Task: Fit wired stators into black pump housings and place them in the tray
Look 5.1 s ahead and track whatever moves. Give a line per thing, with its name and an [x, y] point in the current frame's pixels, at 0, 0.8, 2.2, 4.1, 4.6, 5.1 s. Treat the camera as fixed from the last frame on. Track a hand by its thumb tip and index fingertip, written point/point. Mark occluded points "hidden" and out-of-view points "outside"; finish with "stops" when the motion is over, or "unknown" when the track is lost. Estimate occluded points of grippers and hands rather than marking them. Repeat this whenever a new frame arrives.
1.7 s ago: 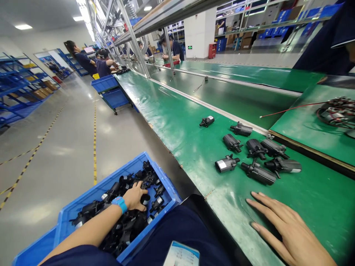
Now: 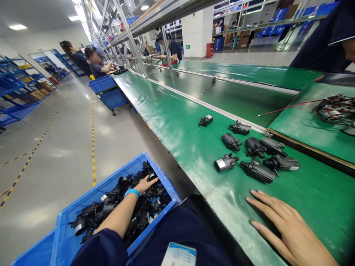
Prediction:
black pump housing: hidden hidden [240, 131] [242, 139] stops

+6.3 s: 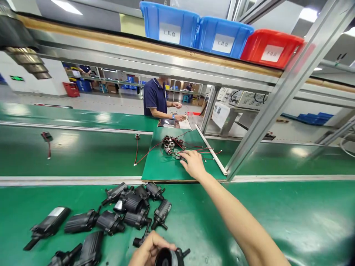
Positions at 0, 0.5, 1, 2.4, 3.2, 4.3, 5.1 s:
black pump housing: hidden outside [189, 254] [183, 253] [203, 236] [235, 198] [235, 198]
black pump housing: [142, 239] [142, 239] [142, 239] [142, 239] [155, 242] [176, 254] [170, 256]
stator with red wires: hidden [182, 148] hidden [187, 246] hidden hidden hidden
stator with red wires: hidden [185, 159] [185, 159] [185, 159] [185, 159] [187, 161] [182, 249]
right hand: [182, 161]/[180, 155] [185, 152]/[185, 143] unknown

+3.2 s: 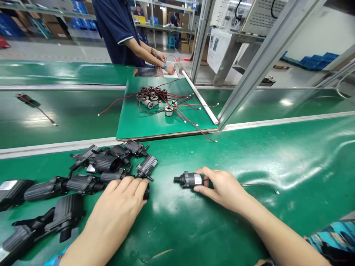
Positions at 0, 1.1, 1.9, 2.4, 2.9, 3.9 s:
black pump housing: [190, 180] [223, 144] stops
black pump housing: [142, 191] [163, 197] [156, 201] [159, 200] [155, 201] [216, 150]
stator with red wires: [169, 112] [171, 114] [164, 197] [160, 196] [153, 199] hidden
left hand: [147, 195]/[148, 188] [167, 204]/[167, 185] [167, 207]/[156, 178] [163, 205]/[152, 186] [156, 205]/[164, 200] [169, 146]/[157, 148]
right hand: [196, 186]/[197, 175] [173, 117]/[166, 111] [149, 221]/[173, 194] [153, 223]/[154, 186] [155, 220]/[154, 192] [250, 189]/[244, 174]

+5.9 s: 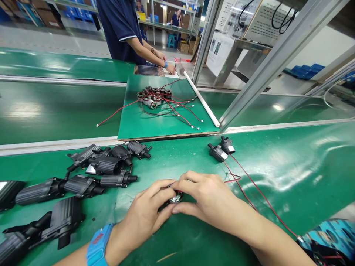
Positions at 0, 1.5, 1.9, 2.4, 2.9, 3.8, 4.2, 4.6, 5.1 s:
black pump housing: [227, 146] [243, 151] [245, 150] [249, 148] stops
black pump housing: [218, 153] [234, 152] [238, 151] [242, 151] stops
black pump housing: [172, 198] [227, 155] [235, 152] stops
left hand: [174, 203]/[177, 194] [231, 163]/[235, 160] [218, 178]/[224, 155] [131, 111]/[128, 106] [152, 106]/[153, 107] [159, 106]/[163, 102] [141, 96]/[141, 90] [152, 84]/[151, 82] [162, 103]/[162, 101]
right hand: [173, 211]/[172, 189] [238, 158]/[238, 148] [233, 132]/[231, 124] [139, 113]/[146, 113] [166, 111]/[163, 105] [182, 107]/[182, 102] [184, 100]/[184, 97] [154, 81]/[158, 83] [166, 100]/[166, 101]

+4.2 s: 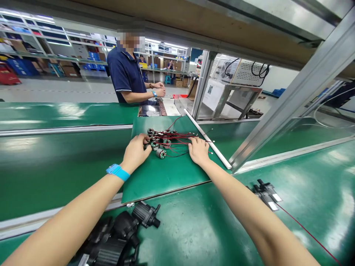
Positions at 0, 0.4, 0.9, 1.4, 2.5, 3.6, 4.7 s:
stator with red wires: [161, 153] [161, 153] [161, 153] [185, 190] [185, 204] outside outside
left hand: [149, 145]/[149, 139] [159, 129]/[156, 126] [170, 150]/[169, 146] [157, 181]/[155, 172] outside outside outside
right hand: [191, 143]/[189, 138] [161, 127]/[164, 127] [173, 146]/[172, 144] [184, 188]/[184, 170] [190, 210]/[189, 200] outside outside

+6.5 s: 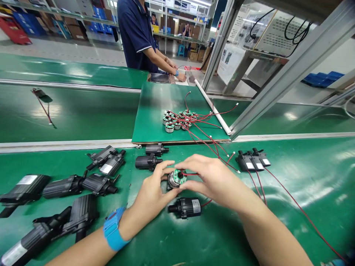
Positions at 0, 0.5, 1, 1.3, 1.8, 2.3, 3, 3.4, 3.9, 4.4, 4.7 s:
black pump housing: [172, 183] [176, 187] [174, 185] [177, 178] [185, 198] stops
black pump housing: [147, 162] [147, 162] [147, 162] [147, 162] [155, 168] [167, 175] [165, 175] [167, 177] [166, 177] [169, 165] [184, 175]
stator with red wires: [169, 127] [169, 127] [169, 127] [169, 127] [169, 127] [169, 126] [171, 171] [170, 172] [168, 175] hidden hidden
left hand: [179, 187]/[174, 163] [181, 191]/[174, 168] [175, 192]/[182, 188] [177, 183]/[177, 171] [151, 172]/[150, 165] [171, 181]/[173, 166] [172, 179]/[166, 157] [167, 182]/[165, 159] [169, 181]/[173, 173] [172, 171]/[176, 167] [193, 178]/[192, 172]
right hand: [183, 185]/[173, 169] [176, 196]/[182, 176] [177, 194]/[175, 182] [182, 178]/[178, 167] [189, 193]/[189, 187] [174, 127]/[165, 119] [171, 179]/[172, 165] [159, 186]/[178, 169] [165, 187]/[167, 170] [186, 159]/[182, 155] [199, 167]/[195, 157]

